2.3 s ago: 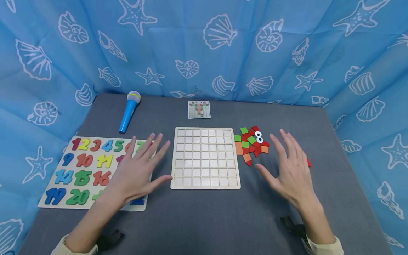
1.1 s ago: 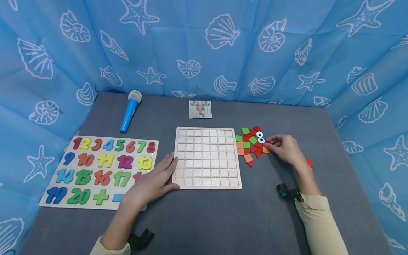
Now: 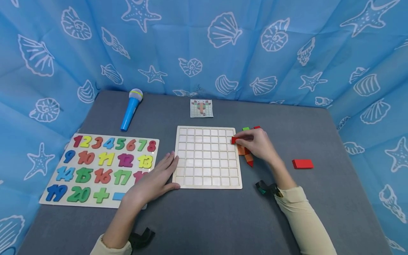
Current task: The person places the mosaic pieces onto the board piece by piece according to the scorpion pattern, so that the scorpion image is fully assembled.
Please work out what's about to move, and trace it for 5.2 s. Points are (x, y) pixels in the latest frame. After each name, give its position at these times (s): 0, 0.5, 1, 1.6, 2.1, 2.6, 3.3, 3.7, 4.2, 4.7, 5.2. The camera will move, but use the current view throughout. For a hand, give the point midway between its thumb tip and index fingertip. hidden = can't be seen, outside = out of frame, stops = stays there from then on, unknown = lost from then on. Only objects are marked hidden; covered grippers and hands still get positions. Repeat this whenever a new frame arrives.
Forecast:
green square tile: (246, 129) hidden hidden (246, 129) (244, 128) (229, 135) (222, 139) stops
right hand: (240, 139) (235, 138) (243, 131) (250, 129) (246, 127) (234, 135) (227, 141) (229, 139) (251, 130) (263, 128) (261, 125)

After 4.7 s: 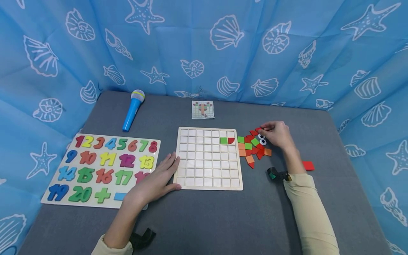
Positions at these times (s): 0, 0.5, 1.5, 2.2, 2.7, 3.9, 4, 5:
red quarter-circle tile: (259, 130) (257, 128) (224, 133) stops
round eye tile: (263, 142) (263, 142) (263, 142) (263, 142) hidden (263, 142) (265, 143) (229, 135)
right hand: (264, 130) (262, 126) (228, 133) (227, 133) (237, 132) (268, 142) (269, 142) (236, 133)

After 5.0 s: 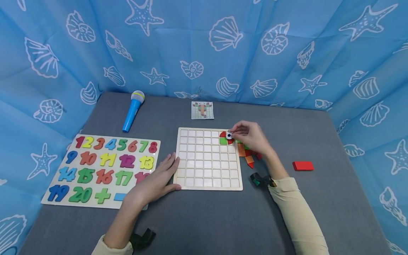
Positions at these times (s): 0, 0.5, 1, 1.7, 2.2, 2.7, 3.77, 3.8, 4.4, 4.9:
round eye tile: (229, 135) (216, 133) stops
red quarter-circle tile: (253, 133) (253, 133) (253, 133) (253, 133) (253, 133) (252, 132) (246, 130) (244, 131) (218, 138) (214, 141)
right hand: (236, 134) (220, 130) (217, 132) (217, 134) (235, 131) (257, 132) (247, 132) (246, 132) (221, 137) (218, 139)

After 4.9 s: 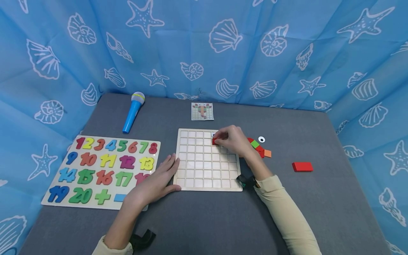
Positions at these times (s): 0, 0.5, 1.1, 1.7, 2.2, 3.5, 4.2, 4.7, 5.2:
orange square tile: (241, 148) (241, 148) (241, 148) (241, 147) (242, 148) (209, 142) stops
right hand: (218, 140) (220, 141) (241, 139) (245, 148) (246, 148) (214, 143) (212, 142) (228, 145) (250, 144)

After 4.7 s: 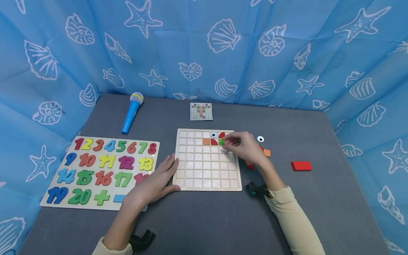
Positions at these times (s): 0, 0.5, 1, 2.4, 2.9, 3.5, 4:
red quarter-circle tile: (248, 140) (249, 140) (249, 140) (210, 143) (199, 142) stops
right hand: (227, 145) (249, 144) (252, 140) (216, 143) (203, 139) (202, 143) (216, 141)

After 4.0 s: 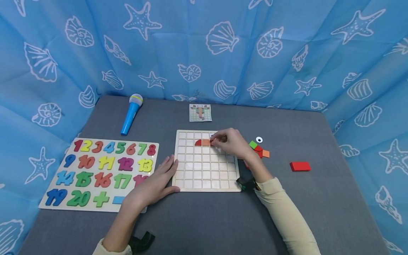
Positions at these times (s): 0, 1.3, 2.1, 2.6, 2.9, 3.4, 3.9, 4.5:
green square tile: hidden (236, 137) (206, 140) (193, 142) stops
right hand: (215, 142) (241, 135) (210, 140) (198, 143) (195, 143) (193, 143) (202, 148) (232, 151)

